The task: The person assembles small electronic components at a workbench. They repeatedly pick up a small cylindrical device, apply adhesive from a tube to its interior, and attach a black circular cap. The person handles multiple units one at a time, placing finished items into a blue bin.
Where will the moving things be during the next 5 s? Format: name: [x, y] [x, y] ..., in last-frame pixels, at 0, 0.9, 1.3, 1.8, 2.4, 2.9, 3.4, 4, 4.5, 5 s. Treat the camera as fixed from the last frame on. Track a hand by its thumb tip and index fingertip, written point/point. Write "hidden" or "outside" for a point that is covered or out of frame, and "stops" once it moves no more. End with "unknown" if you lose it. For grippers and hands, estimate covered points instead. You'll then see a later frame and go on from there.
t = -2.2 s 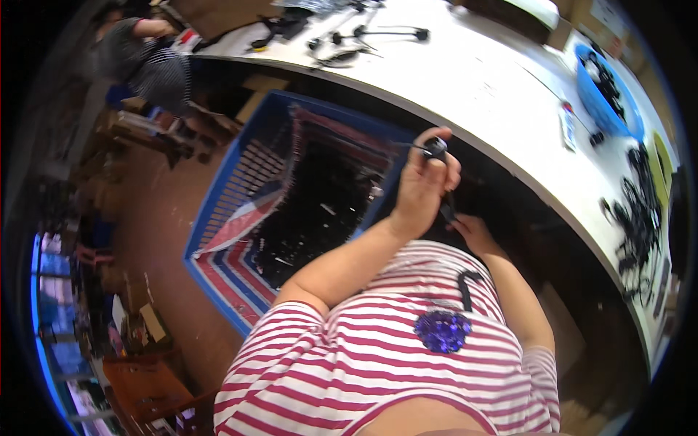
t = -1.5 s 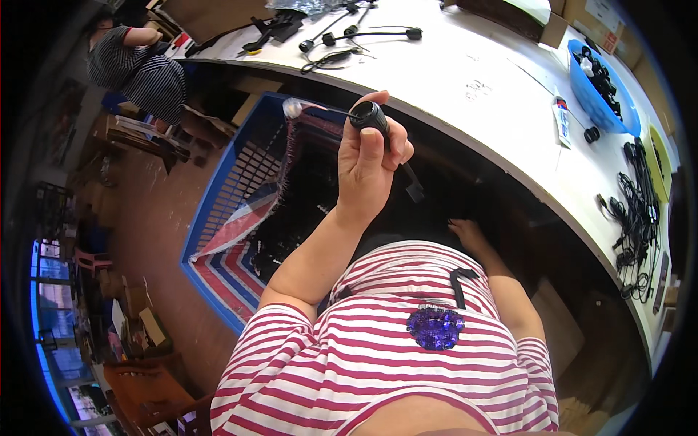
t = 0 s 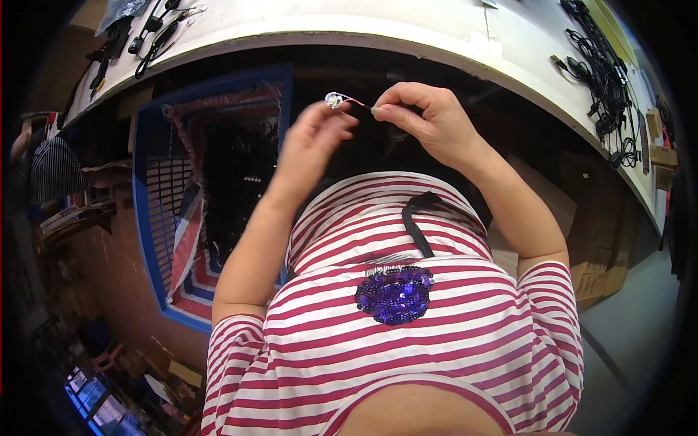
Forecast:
black gooseneck LED lamp with cable: [395, 131] [425, 160] [426, 163] [418, 124] [422, 124] [423, 134] [377, 125] [382, 140] [314, 108] [292, 105]
left hand: [345, 121]/[351, 107] [359, 133]/[359, 131] [364, 138]/[364, 135] [359, 123]/[366, 122] [370, 137]/[371, 133] [364, 121]/[367, 123] [363, 122]/[367, 125] [392, 155]/[375, 101] [344, 109]/[340, 107] [335, 103]/[326, 91]
right hand: [382, 110]/[381, 111] [385, 129]/[385, 136] [387, 131]/[387, 140] [387, 125]/[380, 115] [391, 131]/[388, 124] [395, 129]/[388, 118] [390, 130]/[382, 121] [382, 90]/[376, 93] [445, 53]/[435, 38] outside

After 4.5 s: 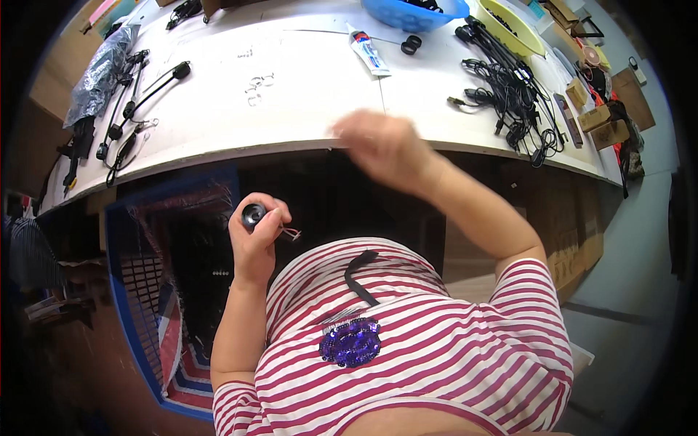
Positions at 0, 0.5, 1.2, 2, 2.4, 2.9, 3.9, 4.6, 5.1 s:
black gooseneck LED lamp with cable: [255, 216] [239, 216] [280, 225] [291, 225] [291, 227] [290, 227] [282, 201] [286, 209] [290, 212]
white adhesive tube: [369, 52] [357, 70] [317, 229] [329, 237] [331, 242] [332, 243] [379, 194] [366, 212] [364, 218]
left hand: [278, 213]/[275, 211] [270, 208]/[262, 200] [314, 223]/[306, 208] [325, 224]/[318, 214] [323, 226]/[317, 218] [323, 225]/[318, 220] [289, 207]/[294, 194] [306, 213]/[298, 209] [308, 213]/[301, 207]
right hand: [348, 141]/[336, 133] [342, 52]/[352, 54] [309, 221]/[324, 211] [317, 219]/[336, 219] [317, 223]/[336, 221] [315, 223]/[338, 221] [362, 156]/[353, 182] [334, 185]/[347, 218] [320, 192]/[325, 220]

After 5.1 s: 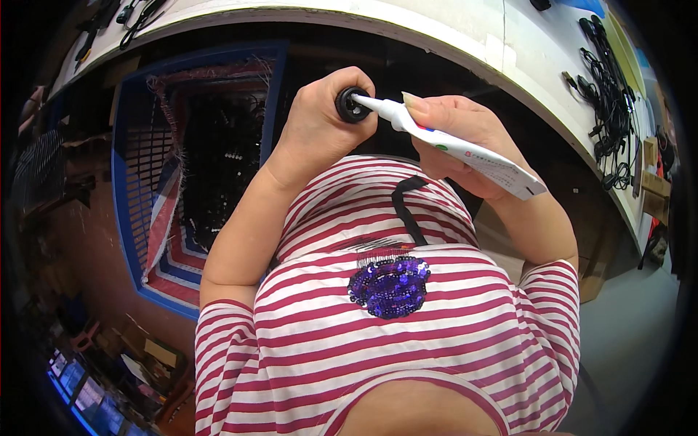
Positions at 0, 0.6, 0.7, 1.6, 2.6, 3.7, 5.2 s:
black gooseneck LED lamp with cable: [351, 105] [351, 95] [347, 85] [342, 60] [352, 54] [299, 55] [381, 58]
white adhesive tube: [464, 150] [456, 142] [468, 137] outside stops
small clear lens: hidden hidden hidden outside outside outside [387, 48]
left hand: [373, 114]/[369, 103] [372, 111]/[366, 95] [375, 108]/[365, 89] [360, 81]/[360, 31] [382, 64]/[369, 7] [305, 80]/[319, 33] [391, 79]/[400, 63]
right hand: [414, 92]/[407, 130] [406, 98]/[402, 128] [420, 94]/[412, 128] outside [352, 139]/[353, 136] outside [532, 5]/[540, 3]

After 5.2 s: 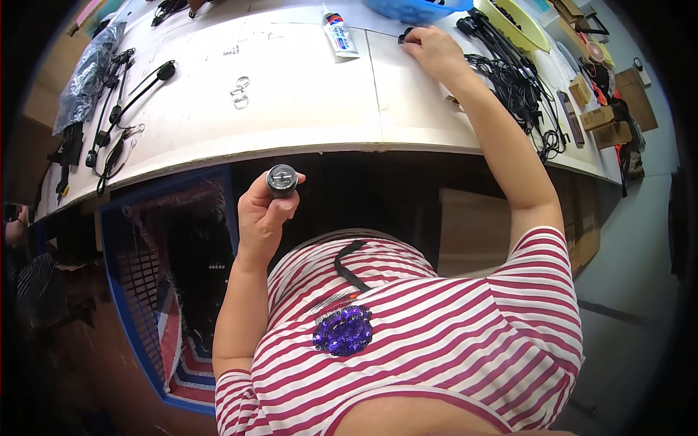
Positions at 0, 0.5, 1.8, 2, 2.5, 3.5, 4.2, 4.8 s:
black gooseneck LED lamp with cable: [282, 183] [272, 196] [298, 218] [298, 218] [293, 218] [292, 210] [271, 190] [241, 236]
black ring cap: [407, 38] [339, 98] [329, 195] [332, 193] [328, 196] [324, 185] [286, 165] [204, 159]
small clear lens: [282, 177] [270, 191] hidden hidden hidden hidden [281, 167] hidden
left hand: [293, 198]/[299, 178] [278, 212]/[289, 187] [323, 221]/[323, 203] [325, 219]/[323, 202] [324, 222]/[323, 206] [324, 218]/[321, 202] [285, 199]/[298, 185] [182, 188]/[216, 161]
right hand: [403, 45]/[411, 37] [334, 89]/[338, 78] [338, 221]/[311, 183] [343, 225]/[320, 181] [333, 228]/[310, 185] [326, 217]/[333, 178] [299, 200]/[297, 165] [304, 216]/[308, 227]

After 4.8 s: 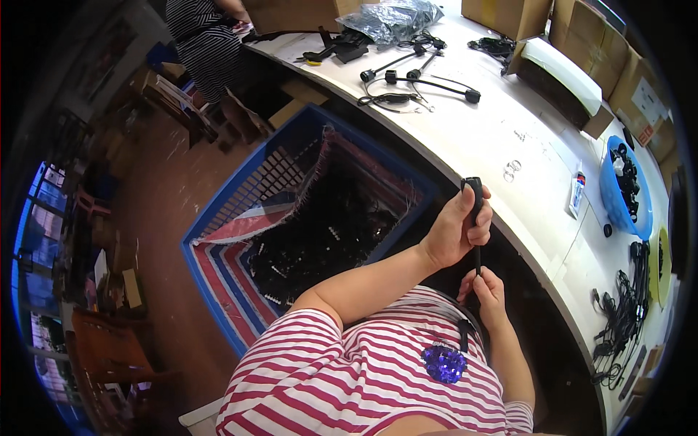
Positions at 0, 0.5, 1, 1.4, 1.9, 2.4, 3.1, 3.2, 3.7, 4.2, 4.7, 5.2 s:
black gooseneck LED lamp with cable: [478, 251] [477, 256] [467, 256] [516, 213] [619, 253] [665, 278] [636, 277] stops
black gooseneck LED lamp with cable: [432, 84] [432, 84] [432, 84] [432, 84] [432, 84] [432, 84] [432, 84] [432, 84] [435, 84] [434, 56] [394, 21] [452, 163]
black ring cap: [471, 183] [469, 188] [456, 182] [515, 121] hidden hidden hidden hidden hidden hidden hidden hidden
left hand: [463, 185]/[488, 196] [466, 199]/[485, 203] [456, 195]/[472, 197] [439, 177]/[463, 170] [459, 200]/[471, 194] [468, 207]/[478, 199] [453, 195]/[459, 187] [442, 158]/[445, 147] [392, 81]/[395, 72] [399, 61]/[395, 59] [382, 49]/[397, 49] [475, 230]/[473, 217]
right hand: [475, 276]/[466, 284] [476, 281]/[468, 294] [469, 286]/[467, 288] [528, 282]/[513, 273] unknown

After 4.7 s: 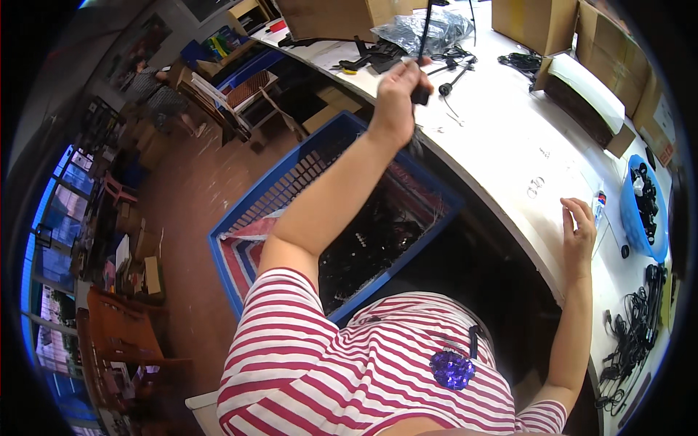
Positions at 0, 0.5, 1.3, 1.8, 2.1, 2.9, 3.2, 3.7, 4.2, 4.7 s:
black gooseneck LED lamp with cable: [424, 38] [479, 170] [471, 263] [463, 252] [457, 244] [494, 271] [495, 276] [490, 287] [492, 300] [503, 288]
left hand: [414, 64]/[428, 64] [494, 242]/[493, 229] [443, 190]/[467, 196] [445, 208]/[460, 190] [434, 202]/[453, 182] [495, 293]/[509, 268] [498, 292]/[505, 279] [476, 249]/[485, 242] [482, 254]/[484, 253] [466, 315]/[493, 290]
right hand: [568, 210]/[566, 203] [471, 274]/[488, 228] [476, 299]/[472, 311] [475, 299]/[476, 295] [477, 301]/[479, 296] [494, 272]/[495, 262] [512, 261]/[511, 260] [495, 263]/[488, 269] [494, 270]/[489, 272] [537, 246]/[529, 249]

